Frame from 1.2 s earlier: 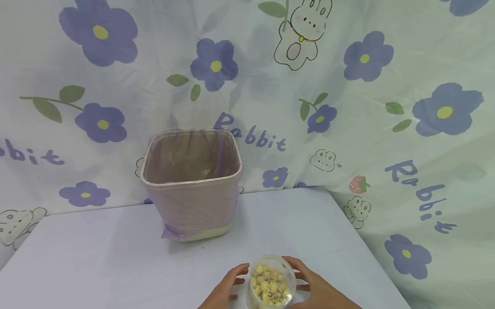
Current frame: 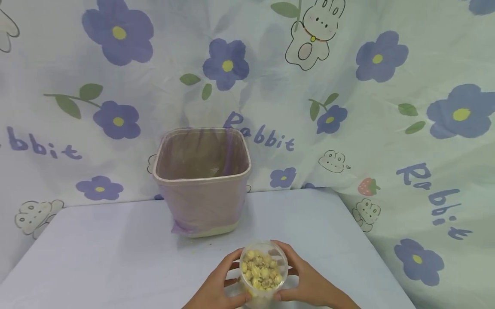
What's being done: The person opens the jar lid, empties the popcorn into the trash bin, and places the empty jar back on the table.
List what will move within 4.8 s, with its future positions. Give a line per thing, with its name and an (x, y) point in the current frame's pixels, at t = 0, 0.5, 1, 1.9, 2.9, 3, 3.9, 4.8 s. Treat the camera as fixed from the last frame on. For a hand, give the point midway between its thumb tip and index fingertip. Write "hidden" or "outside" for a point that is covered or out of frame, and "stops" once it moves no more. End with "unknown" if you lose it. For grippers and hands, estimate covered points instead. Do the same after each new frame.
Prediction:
clear plastic jar: (262, 276) (250, 255) (240, 246) (230, 264) (235, 257) (236, 253) (233, 267) (239, 252)
clear round jar lid: (264, 266) (251, 240) (240, 230) (230, 245) (235, 239) (235, 237) (233, 251) (240, 234)
yellow popcorn: (261, 272) (249, 250) (239, 241) (230, 256) (235, 249) (236, 244) (233, 261) (239, 244)
left hand: (241, 271) (229, 249) (217, 240) (220, 244) (229, 239) (230, 235) (223, 247) (224, 233)
right hand: (264, 267) (251, 246) (233, 239) (223, 256) (226, 247) (226, 243) (225, 263) (230, 247)

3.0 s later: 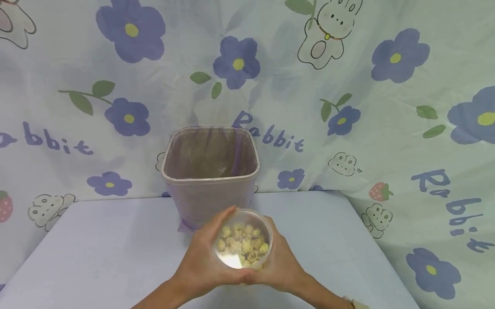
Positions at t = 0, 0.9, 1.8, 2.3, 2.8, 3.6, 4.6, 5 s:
clear plastic jar: (243, 256) (240, 270) (246, 255) (243, 265) (246, 247) (241, 260) (244, 262) (243, 266)
clear round jar lid: (242, 239) (240, 255) (247, 237) (245, 250) (247, 233) (242, 242) (244, 246) (244, 249)
yellow popcorn: (243, 246) (240, 265) (246, 247) (244, 258) (245, 241) (241, 252) (244, 255) (243, 258)
left hand: (237, 238) (230, 250) (231, 235) (232, 246) (234, 235) (230, 242) stops
right hand: (233, 245) (231, 266) (237, 249) (233, 258) (236, 243) (232, 253) (234, 256) (233, 258)

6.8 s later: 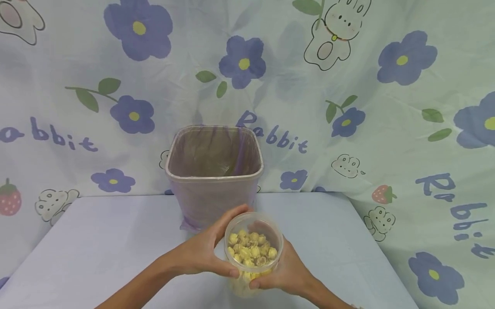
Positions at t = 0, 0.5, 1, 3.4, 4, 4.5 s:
clear plastic jar: (252, 256) (252, 255) (254, 251) (307, 238) (309, 224) (309, 210)
clear round jar lid: (254, 241) (253, 239) (247, 228) (134, 280) stops
yellow popcorn: (252, 250) (252, 249) (253, 245) (305, 238) (308, 224) (307, 211)
left hand: (237, 237) (240, 238) (233, 227) (117, 277) (136, 219) (154, 180)
right hand: (242, 250) (242, 249) (245, 245) (301, 232) (303, 218) (302, 204)

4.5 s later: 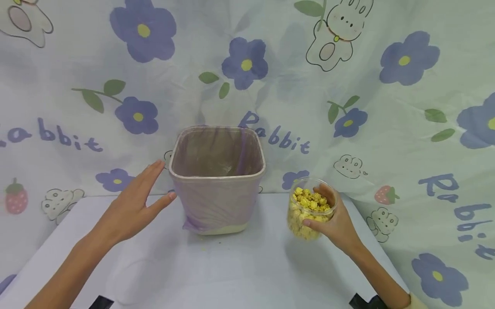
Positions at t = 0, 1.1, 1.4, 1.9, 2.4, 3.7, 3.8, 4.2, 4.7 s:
clear plastic jar: (311, 210) (317, 185) (320, 171) (312, 153) (294, 141) (272, 130) stops
yellow popcorn: (309, 211) (315, 185) (319, 171) (312, 153) (293, 144) (271, 133) (272, 133) (266, 137) (266, 136)
right hand: (304, 204) (311, 180) (314, 168) (307, 153) (286, 143) (262, 130) stops

